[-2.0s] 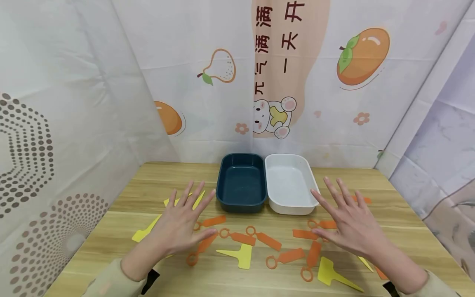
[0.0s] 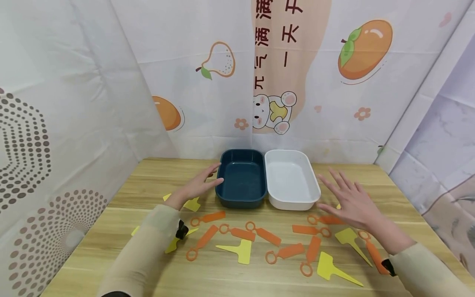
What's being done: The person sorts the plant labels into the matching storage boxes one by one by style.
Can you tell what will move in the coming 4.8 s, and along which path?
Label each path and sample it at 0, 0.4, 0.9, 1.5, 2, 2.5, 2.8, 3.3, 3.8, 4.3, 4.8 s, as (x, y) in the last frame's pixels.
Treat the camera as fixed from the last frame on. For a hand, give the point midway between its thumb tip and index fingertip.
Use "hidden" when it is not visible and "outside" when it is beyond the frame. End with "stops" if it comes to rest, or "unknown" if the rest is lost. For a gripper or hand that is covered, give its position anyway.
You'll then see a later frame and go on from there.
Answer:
yellow T-shaped plant label: hidden (345, 207) (345, 207) (345, 207) (345, 206) (343, 207) (343, 207) (344, 205) (345, 203) (347, 197) (342, 180)
right hand: (320, 192) (328, 193) (341, 192) (348, 204) (343, 203) (341, 204) (341, 204) (341, 205) (340, 201) (345, 190) (339, 174)

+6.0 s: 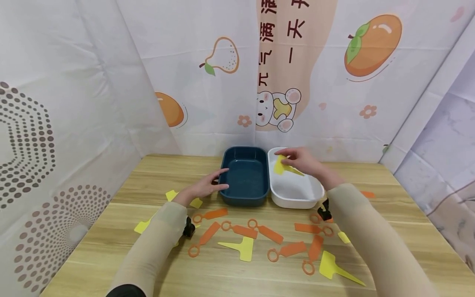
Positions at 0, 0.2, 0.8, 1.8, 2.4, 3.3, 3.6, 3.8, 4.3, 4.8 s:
yellow T-shaped plant label: (284, 167) (269, 165) (249, 175) (244, 190) (244, 194) stops
right hand: (278, 159) (263, 158) (241, 169) (236, 187) (234, 185) (287, 172) (315, 174) (330, 178) (360, 185) (365, 196)

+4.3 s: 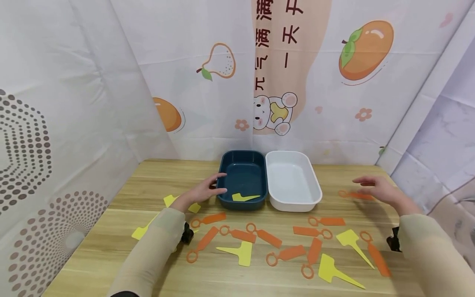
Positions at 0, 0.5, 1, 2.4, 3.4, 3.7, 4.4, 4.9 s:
orange plant tag with ring: (357, 195) (357, 195) (355, 196) (354, 200) (345, 183) (342, 177) (316, 171) (298, 177)
right hand: (357, 187) (363, 197) (361, 199) (358, 204) (349, 184) (344, 176) (319, 173) (300, 179)

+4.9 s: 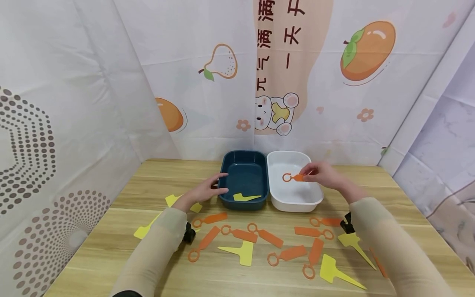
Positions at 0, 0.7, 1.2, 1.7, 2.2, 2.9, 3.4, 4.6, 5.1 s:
orange plant tag with ring: (300, 177) (288, 192) stops
right hand: (301, 179) (289, 193) (289, 194) (288, 188) (308, 181) (333, 207) (329, 222) (330, 225) (333, 225)

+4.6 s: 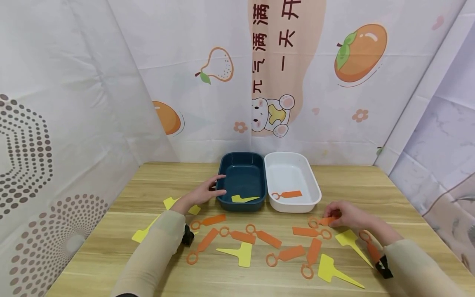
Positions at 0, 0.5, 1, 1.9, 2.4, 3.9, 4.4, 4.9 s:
orange plant tag with ring: (326, 221) (327, 220) (327, 214) (311, 180) (295, 180) (286, 193) stops
right hand: (327, 225) (330, 224) (331, 219) (313, 183) (296, 181) (286, 189) (306, 178) (328, 198)

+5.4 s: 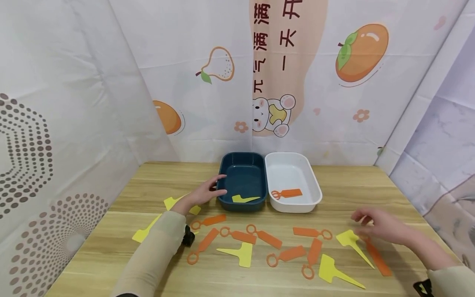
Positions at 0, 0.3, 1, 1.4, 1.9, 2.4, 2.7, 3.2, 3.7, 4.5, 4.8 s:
orange plant tag with ring: (375, 255) (375, 255) (377, 247) (375, 244) (372, 244) (372, 245) (372, 244) (371, 240) (360, 217) (315, 179) (299, 180)
right hand: (355, 230) (365, 245) (364, 237) (371, 243) (373, 245) (373, 248) (374, 248) (371, 242) (361, 217) (316, 180) (300, 181)

